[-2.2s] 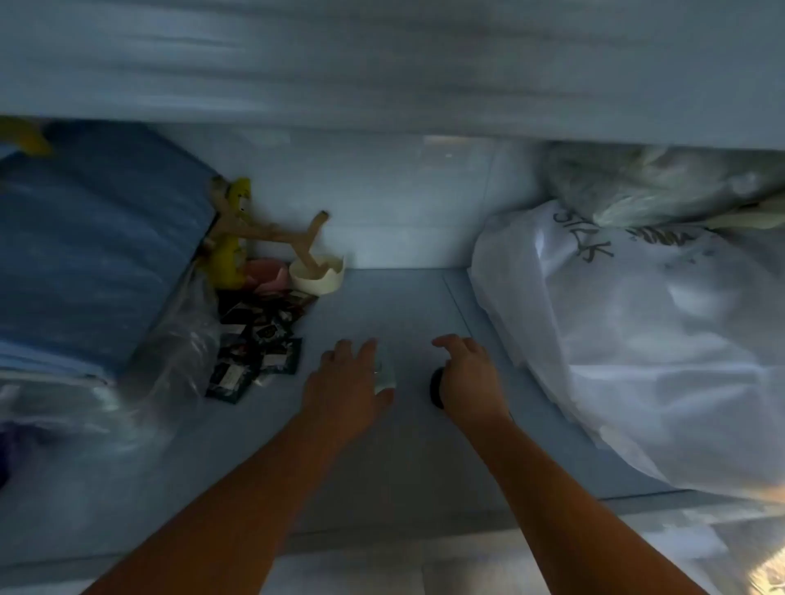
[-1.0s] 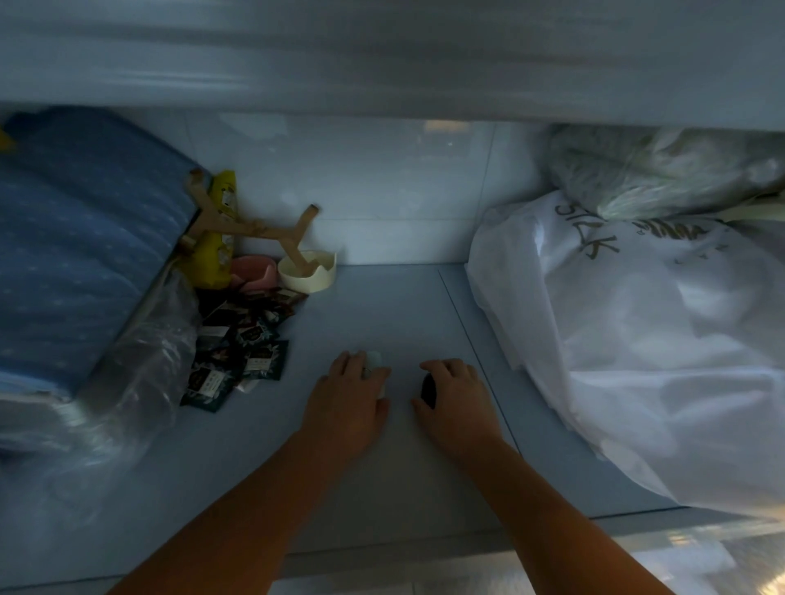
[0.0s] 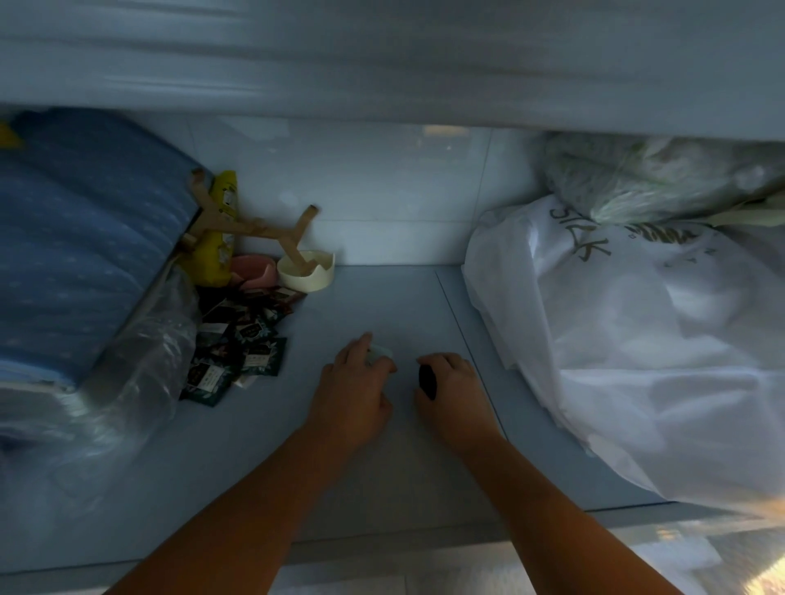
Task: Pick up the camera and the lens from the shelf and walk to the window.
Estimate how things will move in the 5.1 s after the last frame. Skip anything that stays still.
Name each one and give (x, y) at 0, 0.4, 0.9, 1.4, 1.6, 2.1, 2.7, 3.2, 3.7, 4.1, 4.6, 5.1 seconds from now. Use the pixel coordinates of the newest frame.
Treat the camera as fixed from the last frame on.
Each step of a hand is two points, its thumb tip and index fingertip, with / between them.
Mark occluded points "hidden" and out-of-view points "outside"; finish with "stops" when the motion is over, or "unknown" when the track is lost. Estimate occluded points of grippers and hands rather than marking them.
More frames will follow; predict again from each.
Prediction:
mint green camera: (379, 359) (393, 374) (448, 402) (586, 476) (739, 556) hidden hidden hidden hidden hidden hidden hidden
black rounded lens: (428, 380) (448, 395) (502, 439) (682, 569) outside hidden hidden hidden hidden hidden hidden hidden
left hand: (381, 394)/(392, 365) (400, 417)/(412, 382) (449, 455)/(467, 417) (579, 541)/(612, 506) outside unknown
right hand: (418, 393)/(422, 361) (440, 407)/(442, 374) (488, 444)/(497, 405) (666, 567)/(683, 518) outside unknown

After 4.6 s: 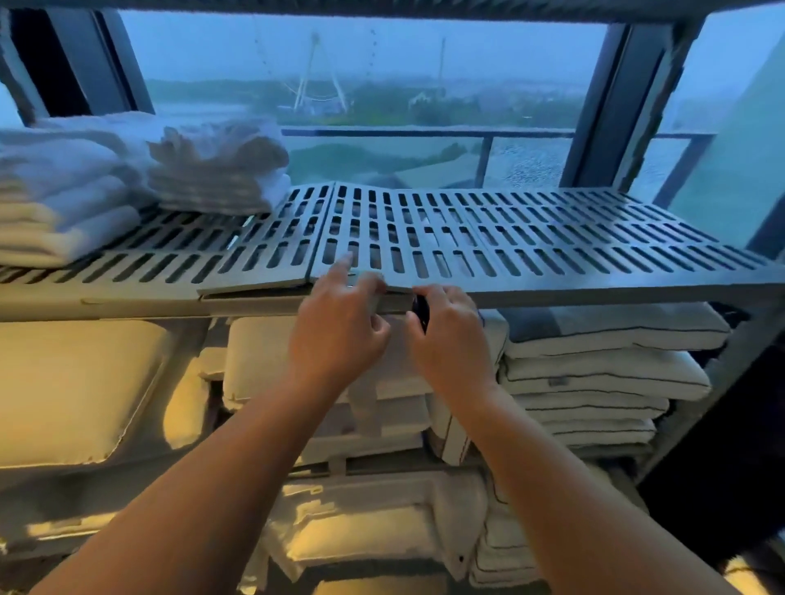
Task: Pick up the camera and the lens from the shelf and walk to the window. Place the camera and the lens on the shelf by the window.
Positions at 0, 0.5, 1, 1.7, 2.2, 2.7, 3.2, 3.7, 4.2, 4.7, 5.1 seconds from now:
mint green camera: (365, 280) (465, 234) (504, 221) (534, 227) (534, 223) (530, 234) (534, 233) (527, 231) (527, 231) (527, 231) hidden
black rounded lens: (421, 312) (505, 256) (536, 233) (552, 229) (552, 231) (548, 232) (549, 232) (550, 232) (550, 233) (550, 233) hidden
left hand: (378, 319)/(381, 285) (473, 264)/(477, 238) (510, 239)/(509, 219) (541, 234)/(535, 215) (553, 239)/(535, 218) (527, 245)/(524, 218) (536, 245)/(532, 211) (509, 220)/(490, 201) (418, 238)/(388, 221) (275, 228)/(247, 200) (193, 217)/(162, 187)
right hand: (409, 312)/(420, 289) (498, 254)/(503, 236) (530, 234)/(532, 218) (552, 231)/(546, 219) (552, 233)/(543, 221) (555, 238)/(545, 215) (555, 238)/(544, 215) (534, 205)/(528, 196) (443, 208)/(432, 201) (300, 204)/(297, 198) (214, 199)/(211, 190)

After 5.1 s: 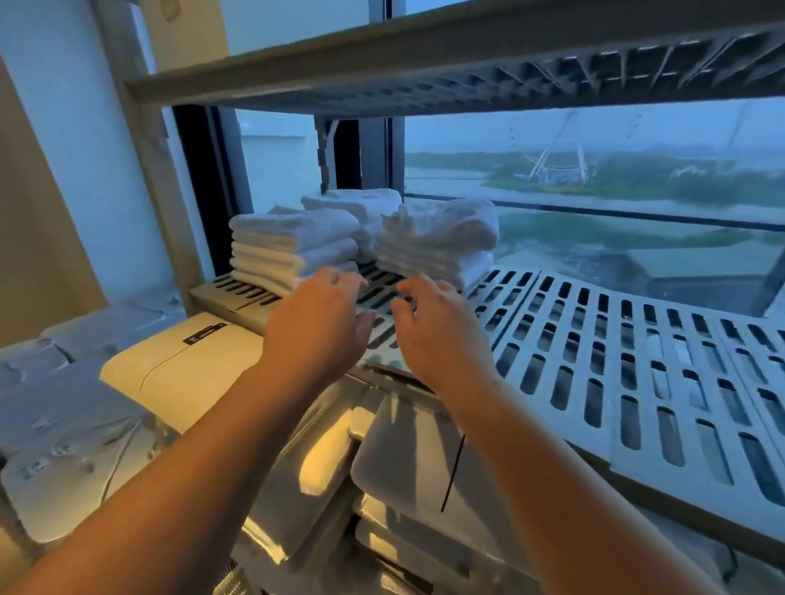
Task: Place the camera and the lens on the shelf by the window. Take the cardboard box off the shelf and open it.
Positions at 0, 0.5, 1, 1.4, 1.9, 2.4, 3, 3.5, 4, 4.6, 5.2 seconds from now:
cardboard box with red label: (233, 31) (233, 31) (233, 31) (233, 31) (233, 31) (233, 31) (227, 1) outside outside outside outside
left hand: (376, 305)/(364, 272) (326, 261)/(318, 241) (256, 160)/(259, 141) (231, 152)/(229, 127) (184, 118)/(181, 88) (164, 64)/(157, 29) (169, 19)/outside (144, 7)/outside outside outside outside
right hand: (398, 293)/(402, 280) (356, 250)/(365, 238) (282, 142)/(300, 119) (237, 117)/(255, 95) (180, 77)/(192, 62) (177, 30)/outside (194, 14)/outside (171, 5)/outside outside outside outside

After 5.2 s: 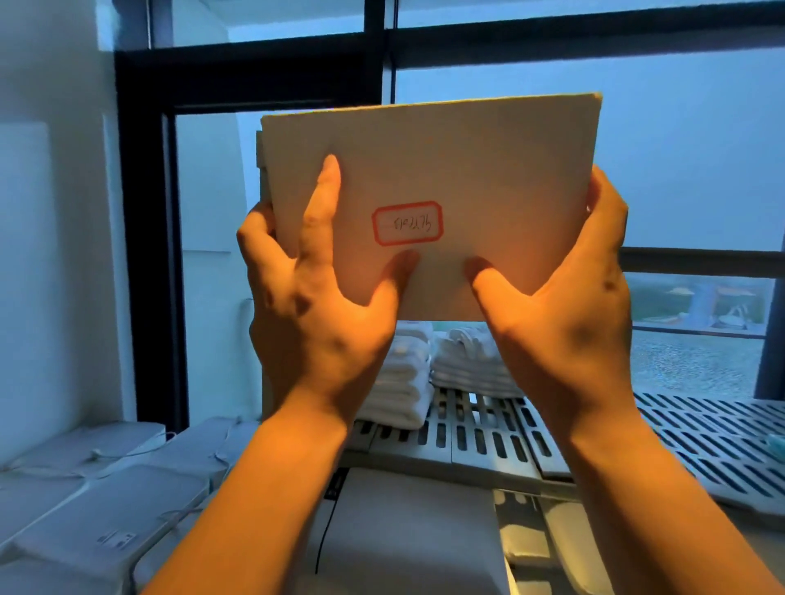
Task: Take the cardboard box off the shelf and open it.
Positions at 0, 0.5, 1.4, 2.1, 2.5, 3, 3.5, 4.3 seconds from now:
cardboard box with red label: (429, 209) (439, 304) (602, 404) outside (762, 406) (739, 401) (770, 414) (770, 423)
left hand: (408, 252)/(325, 166) (418, 308)/(326, 249) (618, 420)/(506, 345) outside/(753, 376) outside/(713, 366) (758, 402)/(684, 360) outside/(734, 377) outside/(734, 396)
right hand: (478, 260)/(590, 162) (495, 368)/(623, 261) (682, 484)/outside outside outside outside outside outside

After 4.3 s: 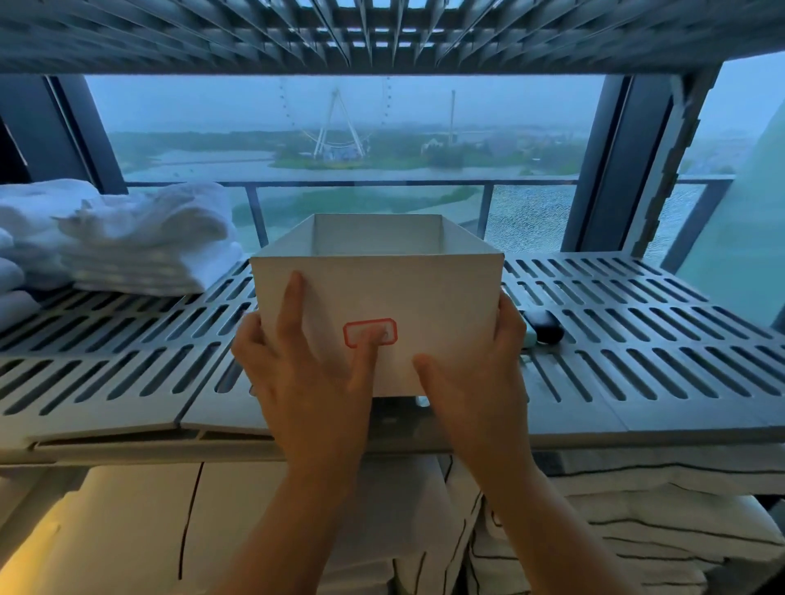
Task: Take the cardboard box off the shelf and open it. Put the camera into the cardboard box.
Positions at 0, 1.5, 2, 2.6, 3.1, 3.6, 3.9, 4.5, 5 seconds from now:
mint green camera: (527, 334) (527, 334) (515, 324) (499, 311) (542, 221) (478, 198) (428, 204) (392, 248) (382, 285)
left hand: (378, 328)/(291, 276) (566, 315)/(523, 273) (616, 309)/(576, 271) (612, 281)/(558, 254) (542, 242)/(529, 203) (459, 222)/(461, 201) (408, 219)/(410, 208) (375, 267)/(375, 252) (369, 290)/(365, 261)
right hand: (415, 361)/(494, 290) (509, 309)/(519, 287) (503, 338)/(495, 300) (492, 331)/(493, 274) (524, 267)/(555, 171) (471, 247)/(471, 148) (428, 243)/(415, 163) (391, 280)/(371, 217) (381, 315)/(384, 274)

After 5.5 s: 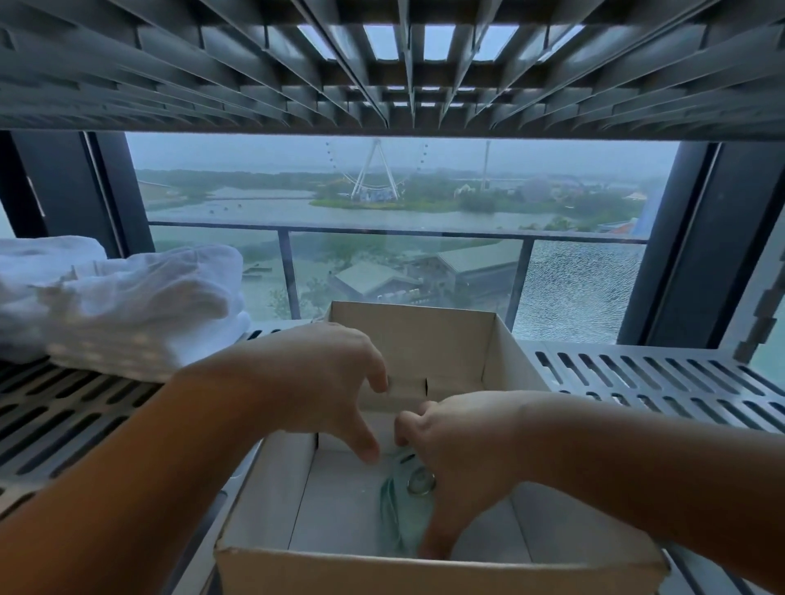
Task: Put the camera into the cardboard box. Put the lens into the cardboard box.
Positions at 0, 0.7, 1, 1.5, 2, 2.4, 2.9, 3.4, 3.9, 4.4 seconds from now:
mint green camera: (415, 493) (440, 484) stops
black rounded lens: (646, 497) (646, 497) (646, 497) (646, 497) (646, 497) (646, 497) (641, 485) (639, 485) (642, 466) (645, 392)
left hand: (385, 463)/(395, 385) (399, 431)/(404, 387) (403, 456)/(401, 402) (440, 434)/(431, 401) (639, 438)/(589, 373) (714, 458)/(689, 407) (743, 482)/(707, 433) (695, 487)/(662, 430) (717, 498)/(654, 421) (536, 401)/(533, 356)
right hand: (419, 515)/(406, 430) (439, 525)/(413, 425) (440, 474)/(416, 393) (474, 438)/(454, 380) (619, 395)/(598, 359) (646, 459)/(627, 411) (623, 511)/(603, 430) (644, 521)/(606, 434) (630, 498)/(614, 405) (636, 437)/(593, 307)

